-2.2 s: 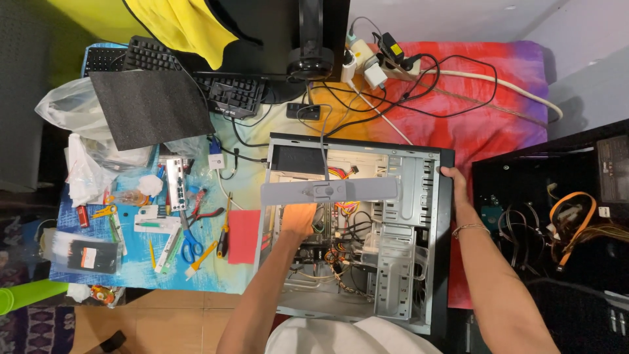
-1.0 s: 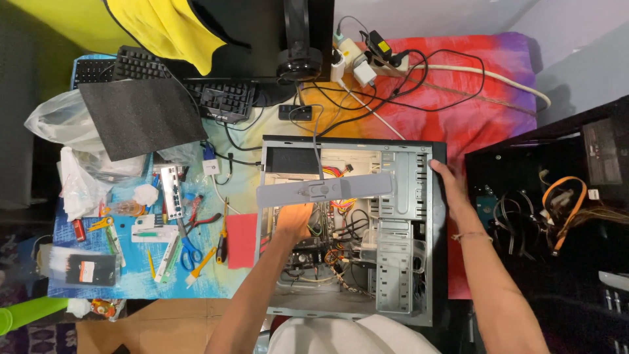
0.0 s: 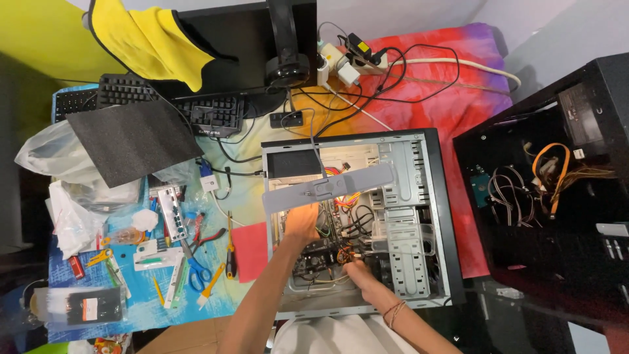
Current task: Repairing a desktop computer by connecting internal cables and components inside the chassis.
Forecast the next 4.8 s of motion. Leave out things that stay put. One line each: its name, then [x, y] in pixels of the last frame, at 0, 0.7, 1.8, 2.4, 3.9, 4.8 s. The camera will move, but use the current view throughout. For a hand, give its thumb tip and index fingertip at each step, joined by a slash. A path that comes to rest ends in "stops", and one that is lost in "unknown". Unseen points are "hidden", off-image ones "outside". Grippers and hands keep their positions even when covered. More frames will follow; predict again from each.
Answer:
left hand: [321, 227]/[310, 220] [316, 222]/[311, 220] [310, 223]/[312, 217] [310, 226]/[312, 216] [307, 222]/[309, 212] [307, 219]/[310, 211]

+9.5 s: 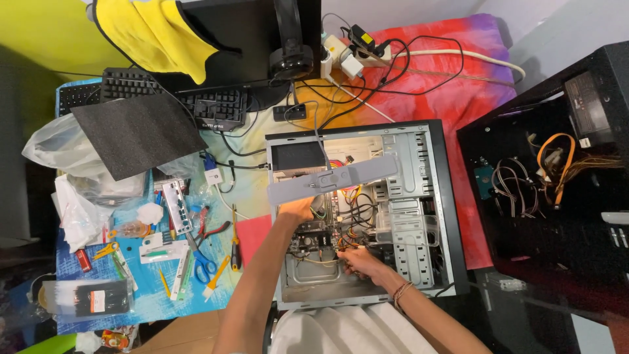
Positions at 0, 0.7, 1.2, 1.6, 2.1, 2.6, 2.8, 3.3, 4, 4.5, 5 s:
left hand: [309, 211]/[310, 197] [308, 215]/[310, 199] [288, 237]/[290, 220] [286, 240]/[289, 223] [304, 221]/[305, 203] [308, 215]/[310, 198] [308, 214]/[310, 198] [310, 212]/[312, 197] [309, 218]/[311, 202] [322, 233]/[313, 196] [323, 234]/[315, 197]

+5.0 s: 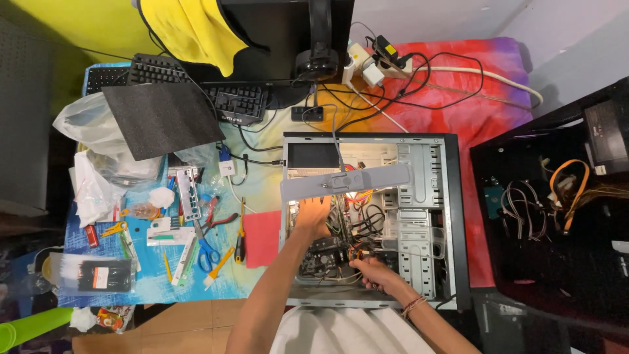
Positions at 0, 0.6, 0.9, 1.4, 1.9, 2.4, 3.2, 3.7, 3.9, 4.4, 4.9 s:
left hand: [331, 236]/[326, 199] [327, 235]/[328, 196] [325, 233]/[328, 196] [324, 226]/[328, 206] [325, 225]/[329, 206] [324, 227]/[330, 200] [333, 232]/[328, 199] [334, 236]/[324, 200] [334, 238]/[324, 202] [335, 229]/[334, 230] [299, 247]/[302, 258]
right hand: [351, 263]/[355, 268] [350, 264]/[353, 266] [350, 264]/[353, 264] [350, 264]/[351, 265] [347, 265]/[351, 267] [348, 262]/[351, 265] [349, 267]/[364, 259] [345, 266]/[361, 276] [343, 269]/[362, 277] [348, 243]/[345, 258] [315, 229]/[311, 247]

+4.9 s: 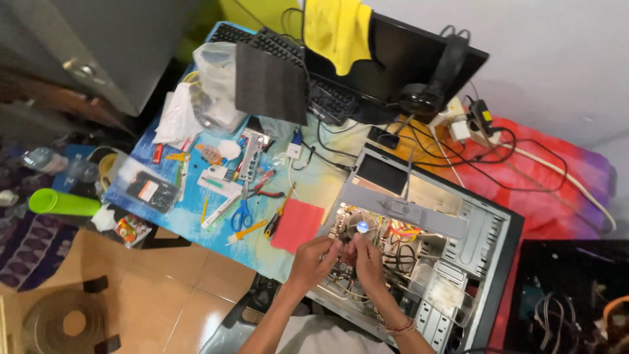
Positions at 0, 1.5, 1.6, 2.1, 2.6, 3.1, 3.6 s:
left hand: [341, 244]/[338, 256] [256, 244]/[267, 208] [250, 240]/[264, 200] [248, 229]/[231, 218] [216, 227]/[210, 227] [225, 221]/[223, 233] [210, 192]/[196, 175]
right hand: [357, 236]/[346, 251] [261, 205]/[263, 196] [263, 207]/[266, 191] [248, 182]/[201, 199] [219, 202]/[233, 202] [224, 206]/[237, 209] [219, 178]/[232, 175]

